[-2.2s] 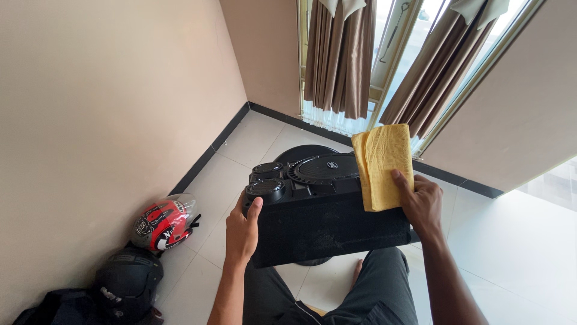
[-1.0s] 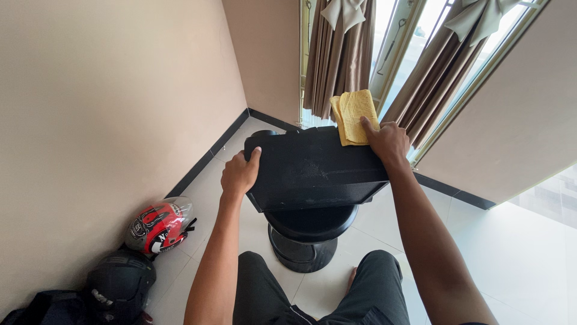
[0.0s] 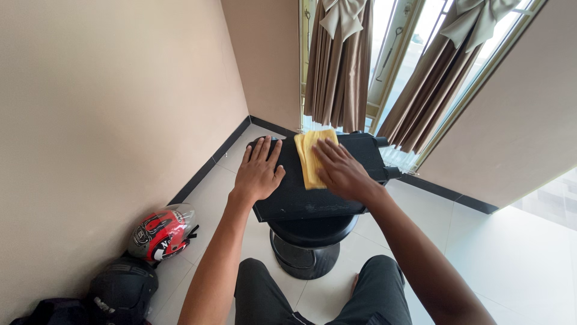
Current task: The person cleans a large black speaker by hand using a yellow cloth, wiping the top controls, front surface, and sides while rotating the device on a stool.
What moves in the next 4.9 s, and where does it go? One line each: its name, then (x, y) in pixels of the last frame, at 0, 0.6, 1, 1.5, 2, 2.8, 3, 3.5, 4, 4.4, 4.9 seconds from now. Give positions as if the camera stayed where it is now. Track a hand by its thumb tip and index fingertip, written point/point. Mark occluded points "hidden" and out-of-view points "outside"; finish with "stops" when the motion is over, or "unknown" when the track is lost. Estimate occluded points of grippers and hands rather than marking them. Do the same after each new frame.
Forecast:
large black speaker: (319, 178) (315, 178) (315, 176) (311, 176) stops
yellow cloth: (316, 159) (353, 162) (321, 170) (357, 161) (323, 180) (322, 148) (316, 161) (359, 174) (359, 144) (314, 158) (331, 170)
left hand: (280, 166)/(278, 141) (282, 157)/(277, 139) (285, 156)/(281, 135) (290, 163)/(286, 137) (288, 163)/(287, 140) (291, 163)/(294, 143) (292, 164)/(291, 141) (292, 166)/(295, 147) (290, 163)/(292, 144) (286, 158)/(283, 136) (283, 166)/(284, 139)
right hand: (319, 167)/(318, 144) (339, 151)/(350, 130) (301, 163)/(314, 135) (337, 149)/(357, 128) (302, 173)/(312, 142) (306, 135)/(324, 113) (297, 151)/(311, 126) (342, 160)/(359, 138) (340, 130)/(362, 114) (295, 144)/(316, 125) (314, 174)/(324, 152)

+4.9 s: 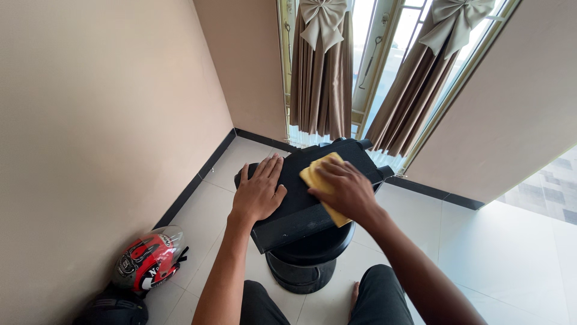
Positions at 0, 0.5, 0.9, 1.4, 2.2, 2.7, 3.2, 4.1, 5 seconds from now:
yellow cloth: (329, 188) (339, 161) (317, 196) (354, 164) (314, 201) (357, 170) (302, 172) (288, 191) (284, 192)
left hand: (280, 187)/(279, 158) (280, 184)/(278, 160) (279, 186)/(278, 160) (283, 187)/(280, 162) (276, 178)/(275, 160) (278, 181)/(276, 163) (286, 178)/(274, 156) (291, 197)/(297, 182) (308, 210)/(302, 181)
right hand: (312, 194)/(321, 169) (313, 161)/(332, 139) (305, 208)/(308, 175) (336, 172)/(348, 145) (302, 214)/(303, 181) (338, 172)/(353, 150) (289, 171)/(296, 155) (323, 171)/(327, 149) (332, 178)/(328, 168)

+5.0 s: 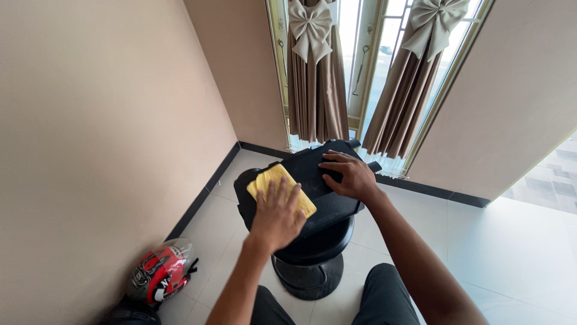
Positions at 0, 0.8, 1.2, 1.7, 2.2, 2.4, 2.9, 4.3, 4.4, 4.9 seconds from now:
yellow cloth: (280, 193) (255, 199) (299, 186) (245, 181) (253, 205) (259, 212) (291, 225) (259, 209) (255, 213) (294, 197)
left hand: (304, 209)/(297, 182) (287, 215)/(269, 184) (331, 210)/(317, 176) (270, 197)/(255, 171) (280, 222)/(260, 195) (287, 230)/(266, 201) (324, 252)/(309, 215) (290, 212)/(270, 183) (287, 216)/(265, 190) (324, 218)/(318, 186)
right hand: (326, 178)/(322, 168) (325, 178)/(322, 168) (324, 177)/(323, 168) (325, 176)/(323, 166) (327, 176)/(324, 166) (329, 176)/(325, 167) (334, 166)/(329, 162) (338, 168)/(331, 164) stops

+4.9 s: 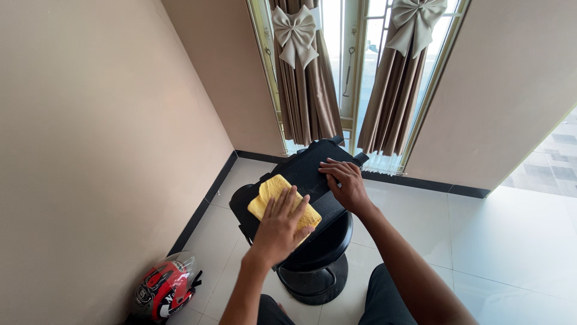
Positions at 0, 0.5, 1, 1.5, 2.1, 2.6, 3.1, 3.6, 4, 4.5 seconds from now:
yellow cloth: (284, 207) (264, 215) (283, 195) (274, 205) (285, 192) (269, 203) (285, 183) (264, 202) (288, 192) (280, 173)
left hand: (314, 226)/(307, 194) (296, 231)/(283, 201) (311, 216)/(304, 185) (307, 219)/(293, 190) (315, 210)/(304, 180) (305, 218)/(287, 186) (315, 202)/(305, 171) (297, 218)/(280, 186) (322, 212)/(307, 178) (312, 186)/(296, 157)

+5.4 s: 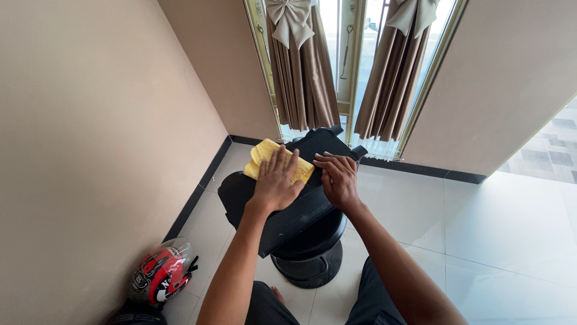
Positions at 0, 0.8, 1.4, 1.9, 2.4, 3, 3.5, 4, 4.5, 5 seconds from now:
yellow cloth: (279, 165) (272, 185) (267, 164) (274, 184) (278, 170) (249, 198) (274, 174) (258, 184) (288, 166) (278, 153)
left hand: (303, 178)/(295, 148) (299, 197)/(286, 166) (291, 175)/(282, 147) (300, 195)/(288, 166) (302, 185)/(296, 155) (271, 219)/(266, 184) (293, 194)/(294, 162) (282, 196)/(269, 166) (309, 182)/(301, 153) (300, 163)/(287, 138)
right hand: (325, 170)/(316, 162) (328, 170)/(317, 164) (327, 170)/(317, 164) (325, 172)/(317, 163) (319, 178)/(316, 160) (317, 171)/(318, 155) (317, 170)/(316, 148) (320, 172)/(318, 150) (326, 164)/(327, 148) (315, 171)/(323, 146)

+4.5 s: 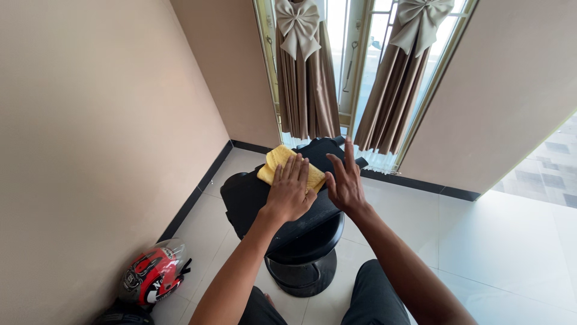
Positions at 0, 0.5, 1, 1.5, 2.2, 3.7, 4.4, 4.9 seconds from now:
yellow cloth: (291, 171) (282, 157) (277, 182) (301, 163) (306, 157) (307, 172) (301, 167) (312, 191)
left hand: (311, 187)/(305, 158) (303, 168)/(292, 143) (301, 194)/(286, 166) (323, 182)/(319, 154) (320, 182)/(316, 157) (272, 199)/(256, 178) (274, 201)/(258, 176) (274, 201)/(260, 175)
right hand: (329, 170)/(330, 154) (319, 176)/(327, 152) (322, 174)/(327, 157) (323, 177)/(326, 156) (318, 178)/(326, 159) (318, 186)/(310, 177) (283, 161)/(285, 145) (297, 188)/(295, 163)

